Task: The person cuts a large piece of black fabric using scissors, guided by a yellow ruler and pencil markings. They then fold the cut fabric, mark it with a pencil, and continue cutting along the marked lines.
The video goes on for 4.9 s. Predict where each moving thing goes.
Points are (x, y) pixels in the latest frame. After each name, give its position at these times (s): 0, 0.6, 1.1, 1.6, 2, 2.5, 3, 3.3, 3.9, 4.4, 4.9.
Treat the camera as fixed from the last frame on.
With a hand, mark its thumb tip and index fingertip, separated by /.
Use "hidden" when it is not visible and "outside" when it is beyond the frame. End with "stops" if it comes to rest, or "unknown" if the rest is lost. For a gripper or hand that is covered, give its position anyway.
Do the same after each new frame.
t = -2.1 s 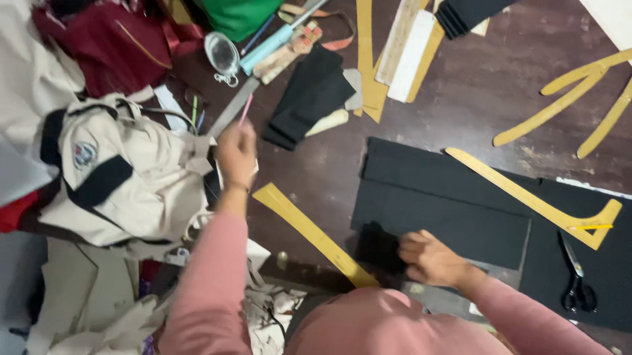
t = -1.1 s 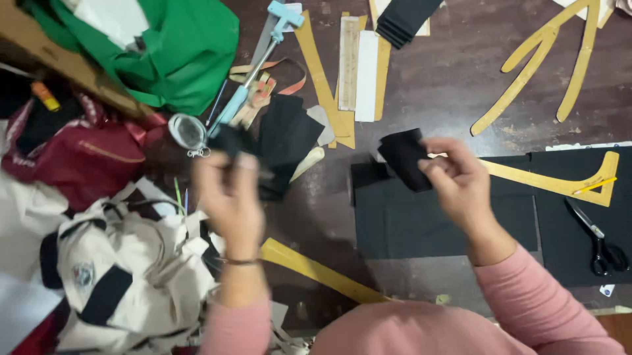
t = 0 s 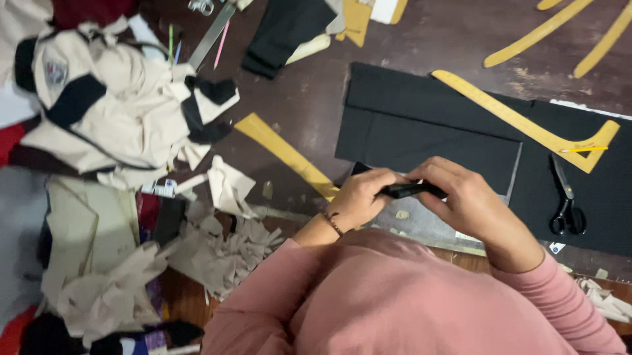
bundle of small black fabric pieces: (403, 188) (501, 200) (413, 191) (411, 198) (445, 194) (439, 196) (426, 204) (445, 204) (431, 208) (436, 208) (424, 210)
narrow white fabric strip: (192, 182) (192, 182) (170, 170) (240, 196) (375, 186) (426, 189) (431, 203) (412, 207) (404, 218) (414, 206) (410, 210)
left hand: (392, 193)/(405, 181) (199, 184)/(189, 177) (168, 159)/(171, 173) (237, 192)/(244, 186) (381, 179)/(382, 176) (397, 187)/(394, 169) (385, 215)/(384, 197) (420, 193)/(419, 192) (407, 191)/(403, 191) (414, 184)/(410, 183) (404, 201)/(403, 196)
right hand: (415, 194)/(408, 179) (543, 201)/(546, 192) (401, 189)/(410, 174) (375, 196)/(378, 190) (370, 204)/(373, 200) (436, 212)/(435, 214) (441, 211)/(441, 209) (422, 223)/(423, 219) (417, 224)/(420, 226) (421, 221)/(430, 221) (420, 221)/(429, 221)

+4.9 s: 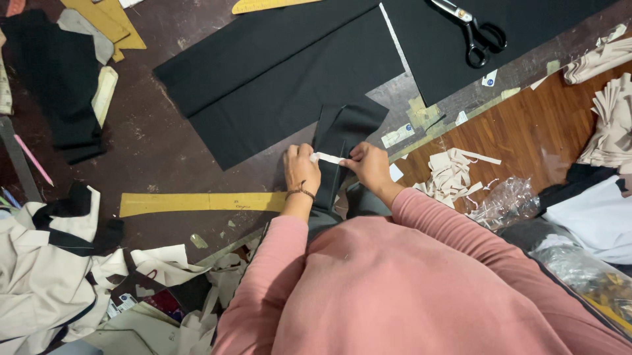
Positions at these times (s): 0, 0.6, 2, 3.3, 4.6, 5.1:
bundle of small black fabric pieces: (339, 150) (335, 153) (295, 206) (296, 203) (286, 195) (288, 203)
narrow white fabric strip: (329, 158) (328, 145) (292, 149) (277, 131) (288, 156) (272, 166)
left hand: (316, 157)/(310, 154) (320, 141)/(319, 139) (303, 163)/(287, 104) (301, 154)/(293, 160) (291, 175)/(291, 169) (269, 175)/(284, 169)
right hand: (343, 163)/(352, 155) (341, 162)/(340, 154) (304, 175)/(299, 170) (294, 140)/(294, 106) (300, 169)/(299, 158) (299, 168)/(297, 162)

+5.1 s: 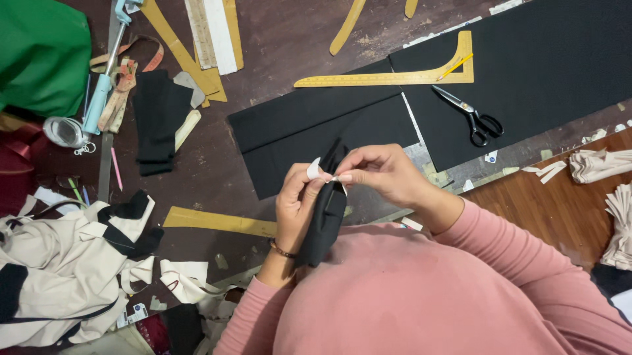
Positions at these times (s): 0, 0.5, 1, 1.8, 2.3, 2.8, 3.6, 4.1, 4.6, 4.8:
pink striped pen: (117, 169) (117, 169) (117, 169) (117, 169) (117, 169) (117, 169) (117, 169) (117, 169) (117, 157) (149, 178)
bundle of small black fabric pieces: (327, 202) (326, 204) (338, 233) (330, 225) (332, 221) (333, 231) (273, 209) (187, 265) (150, 241) (140, 219)
narrow white fabric strip: (321, 173) (330, 187) (353, 214) (339, 198) (328, 204) (345, 210) (281, 196) (192, 251) (155, 224) (154, 203)
left hand: (319, 176)/(329, 176) (296, 188)/(311, 193) (345, 203)/(347, 193) (336, 195)/(331, 186) (325, 208)/(321, 194) (333, 206)/(334, 205) (272, 198)/(279, 201) (186, 256)/(195, 264) (154, 230)/(169, 240) (145, 209)/(165, 217)
right hand: (339, 177)/(338, 173) (357, 184)/(355, 183) (351, 200)/(351, 198) (342, 200)/(342, 191) (334, 202)/(331, 204) (334, 198)/(334, 204) (283, 205)/(284, 200) (117, 186)/(138, 187) (106, 168)/(111, 163) (144, 207)/(140, 200)

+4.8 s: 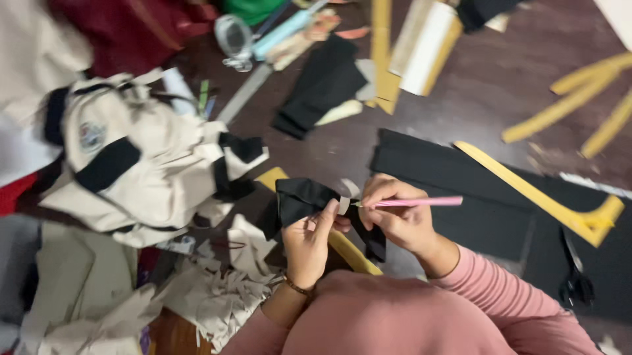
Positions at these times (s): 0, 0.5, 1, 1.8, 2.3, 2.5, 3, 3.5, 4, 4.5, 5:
pink striped pen: (410, 202) (520, 302) (528, 336) (536, 340) (541, 336) (570, 336) (546, 300) outside (620, 205) (546, 198) (504, 193)
bundle of small black fabric pieces: (321, 205) (404, 253) (415, 286) (419, 287) (418, 291) (417, 285) (482, 270) outside hidden hidden hidden
narrow white fabric strip: (346, 200) (443, 261) (459, 296) (462, 299) (462, 302) (456, 296) (483, 261) hidden hidden hidden hidden
yellow L-shaped ruler: (535, 195) (535, 195) (535, 195) (535, 195) (535, 195) (535, 195) (535, 195) (535, 195) (535, 195) (551, 184) (609, 158)
rectangular black fabric panel: (454, 197) (454, 197) (454, 197) (454, 197) (454, 197) (454, 197) (454, 197) (454, 197) (454, 197) (454, 197) (449, 209)
left hand: (336, 202)/(345, 219) (437, 262)/(438, 271) (451, 293)/(452, 305) (451, 299)/(451, 306) (451, 305)/(452, 309) (441, 299)/(443, 305) (460, 251)/(458, 265) (530, 264)/(529, 262) (488, 250)/(481, 236) (482, 259)/(475, 240) (483, 277)/(476, 254)
right hand: (366, 215)/(364, 205) (465, 280)/(456, 277) (479, 314)/(467, 307) (495, 324)/(479, 320) (497, 324)/(483, 322) (536, 324)/(518, 318) (523, 293)/(517, 278) outside (622, 187)/(623, 195) (544, 206)/(549, 190) (506, 194)/(507, 184)

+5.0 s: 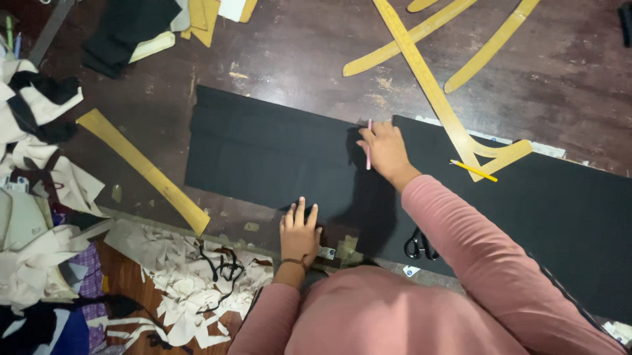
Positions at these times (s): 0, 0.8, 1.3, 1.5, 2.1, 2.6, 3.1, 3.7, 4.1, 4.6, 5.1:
pink striped pen: (369, 144) (394, 105) (346, 198) (342, 203) (391, 210) (411, 221) stops
rectangular black fabric panel: (286, 158) (300, 131) (293, 136) (287, 140) (286, 138) (286, 140) (290, 130) (302, 126) (294, 128) (296, 127) (302, 132)
left hand: (319, 230)/(315, 207) (318, 234)/(313, 214) (249, 215)/(245, 195) (209, 206)/(204, 184) (185, 214)/(193, 205) (184, 209)/(189, 207) (188, 196)/(186, 187) (196, 170)/(189, 166) (191, 174)/(185, 172) stops
right hand: (359, 144)/(362, 133) (383, 104)/(383, 103) (335, 207)/(331, 190) (327, 209)/(325, 194) (377, 208)/(374, 198) (338, 247)/(344, 246) (342, 227)/(355, 212) (363, 213)/(370, 215) stops

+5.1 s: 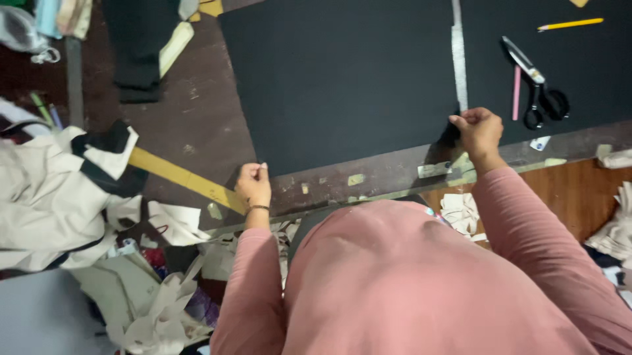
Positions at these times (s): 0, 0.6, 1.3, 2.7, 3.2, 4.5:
left hand: (264, 166)/(259, 168) (260, 164)/(255, 168) (204, 25)/(207, 11) (165, 12)/outside (163, 16)/(136, 13) outside
right hand: (453, 118)/(463, 115) (449, 114)/(458, 116) (420, 122)/(423, 109) (415, 119)/(429, 116) stops

